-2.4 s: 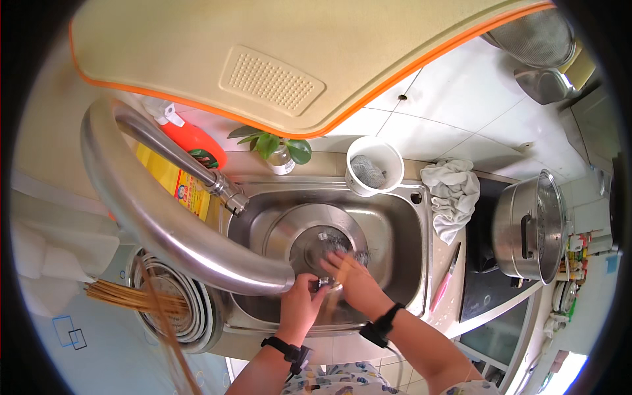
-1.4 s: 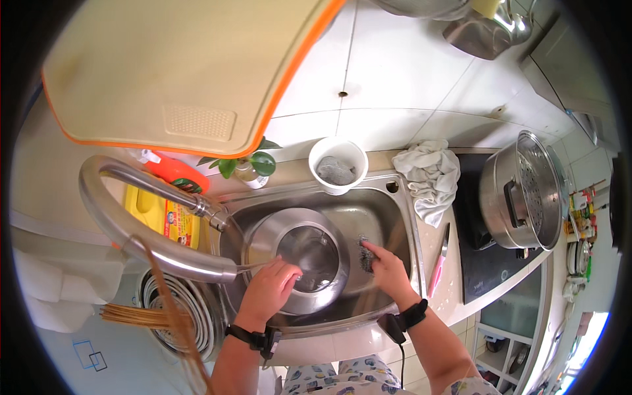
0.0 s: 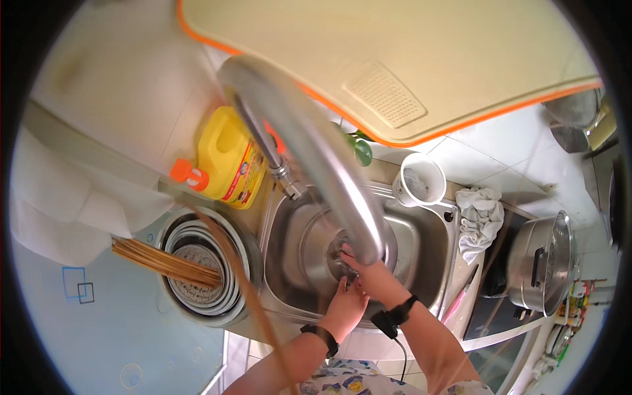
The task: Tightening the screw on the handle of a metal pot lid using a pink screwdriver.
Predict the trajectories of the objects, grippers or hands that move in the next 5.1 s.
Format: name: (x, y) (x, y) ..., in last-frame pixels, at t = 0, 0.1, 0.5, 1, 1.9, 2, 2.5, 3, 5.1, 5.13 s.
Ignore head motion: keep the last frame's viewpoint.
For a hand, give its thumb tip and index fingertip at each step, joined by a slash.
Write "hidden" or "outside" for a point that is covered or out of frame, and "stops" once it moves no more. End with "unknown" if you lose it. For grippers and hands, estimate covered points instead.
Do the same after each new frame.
steel pot lid with glass center: (346, 257) (352, 250) (351, 252) (352, 255) (355, 251) (349, 251) (352, 252) (364, 243) (352, 256) (352, 257)
steel wool scrubber: (345, 263) (358, 268) (335, 274) (383, 263) (385, 247) (378, 249) (369, 264) hidden (392, 269) (390, 269)
left hand: (362, 301)/(364, 286) (363, 309)/(364, 294) (368, 319)/(361, 304) (336, 286)/(330, 283) (337, 275)/(337, 243) (337, 277)/(334, 243) (338, 280)/(336, 243) (337, 280)/(321, 241) (325, 265)/(308, 246) (323, 264)/(309, 245)
right hand: (360, 275)/(342, 256) (370, 283)/(352, 265) (354, 296)/(336, 279) (387, 287)/(381, 268) (380, 266)/(384, 248) (375, 269)/(379, 248) (372, 288)/(365, 264) (342, 285)/(327, 269) (392, 254)/(393, 250) (393, 254)/(394, 250)

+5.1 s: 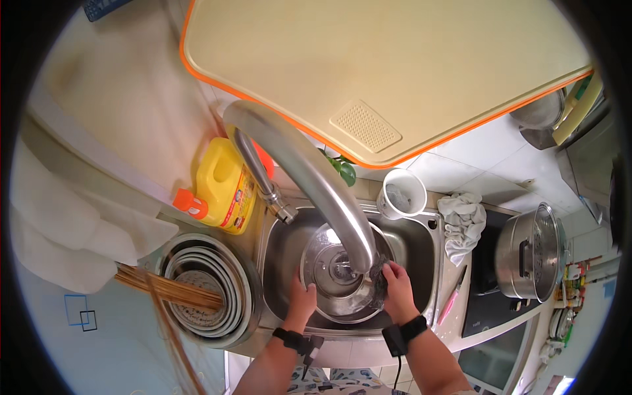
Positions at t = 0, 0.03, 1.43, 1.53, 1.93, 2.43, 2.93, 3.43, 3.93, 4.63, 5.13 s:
steel pot lid with glass center: (342, 272) (341, 273) (344, 269) (342, 266) (334, 262) (340, 258) (325, 293) (355, 267) (356, 270) (358, 274) (347, 273)
steel wool scrubber: (381, 279) (380, 280) (390, 269) (393, 256) (381, 273) (322, 277) hidden hidden hidden hidden hidden
left hand: (316, 283)/(298, 266) (315, 281)/(299, 265) (300, 283)/(291, 270) (297, 283)/(284, 267) (363, 323)/(361, 302) (305, 274)/(317, 276) (296, 283)/(299, 294) (283, 261)/(301, 269) (289, 259)/(296, 257) (279, 264)/(293, 269) (295, 257)/(291, 253)
right hand: (379, 266)/(380, 262) (380, 265)/(381, 261) (387, 276)/(377, 269) (399, 261)/(397, 250) (367, 280)/(381, 270) (322, 305)/(319, 282) (323, 269)/(317, 247) (308, 272)/(306, 259) (303, 267)/(303, 254) (328, 256)/(328, 245) (305, 263)/(304, 250)

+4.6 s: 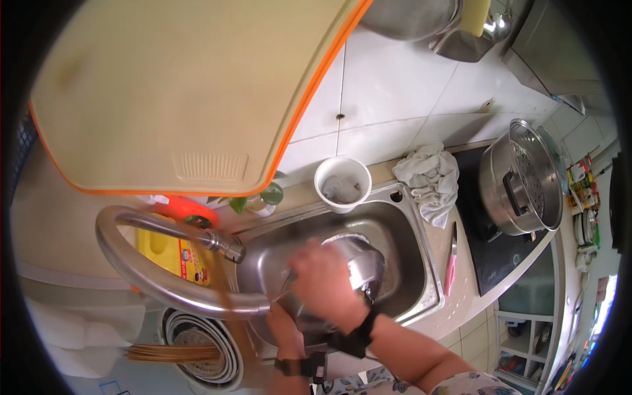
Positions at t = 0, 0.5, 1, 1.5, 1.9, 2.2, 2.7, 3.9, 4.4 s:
steel pot lid with glass center: (344, 276) (326, 282) (336, 272) (320, 299) (320, 293) (323, 291) (318, 287) (317, 283) (313, 283)
steel wool scrubber: hidden hidden hidden (309, 282) (310, 286) (333, 264) (293, 294) hidden (330, 232)
left hand: (265, 294)/(283, 291) (272, 284)/(269, 281) (275, 292)/(288, 299) (279, 289)/(299, 299) (280, 288)/(301, 295) (281, 287)/(304, 297) (281, 293)/(292, 302) (270, 290)/(280, 292) (270, 296)/(280, 296)
right hand: (299, 274)/(296, 262) (276, 291)/(270, 278) (310, 298)/(303, 290) (323, 297)/(313, 295) (323, 301)/(312, 300) (334, 280)/(325, 276) (304, 305)/(293, 301) (308, 275)/(288, 259) (332, 235)/(320, 221)

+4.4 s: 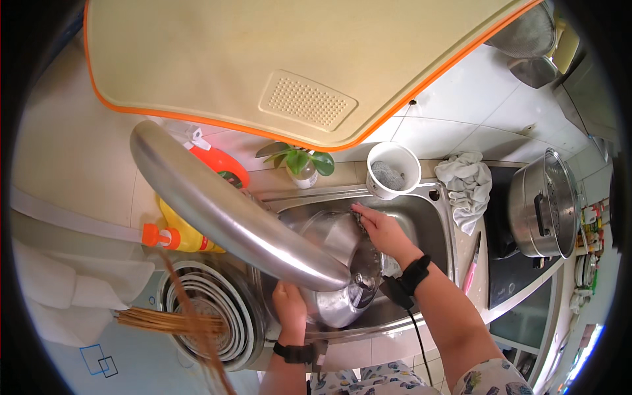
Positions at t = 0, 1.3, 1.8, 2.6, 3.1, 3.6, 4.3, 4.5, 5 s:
steel wool scrubber: (359, 217) (352, 311) (362, 288) (338, 304) (376, 229) (378, 250) hidden hidden hidden
left hand: (286, 275)/(294, 276) (266, 281)/(281, 276) (270, 296)/(284, 285) (279, 304)/(295, 295) (289, 291)/(306, 280) (276, 280)/(290, 276) (277, 288)/(291, 281) (277, 288)/(293, 281) (261, 295)/(281, 279)
right hand: (361, 221)/(351, 205) (343, 335)/(326, 319) (364, 313)/(351, 295) (321, 332)/(306, 312) (384, 233)/(375, 224) (386, 269)/(383, 245) (322, 256)/(307, 238) (321, 259)/(306, 243) (382, 260)/(368, 262)

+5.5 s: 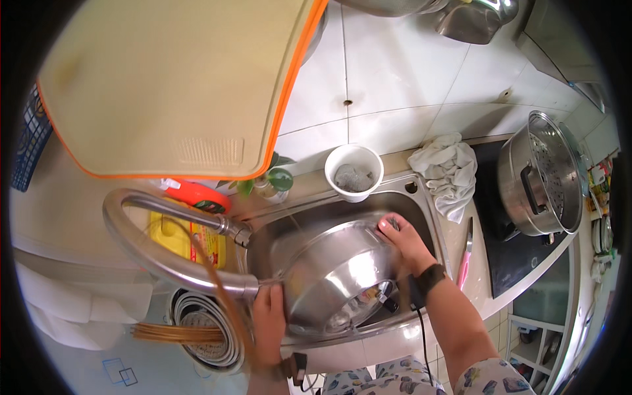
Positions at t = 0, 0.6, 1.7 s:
steel pot lid with glass center: (341, 278) (317, 269) (321, 276)
left hand: (273, 285)/(278, 279) (268, 280)/(282, 282) (286, 287)/(290, 283)
right hand: (380, 220)/(378, 221) (295, 314)/(275, 298) (325, 243)/(308, 230)

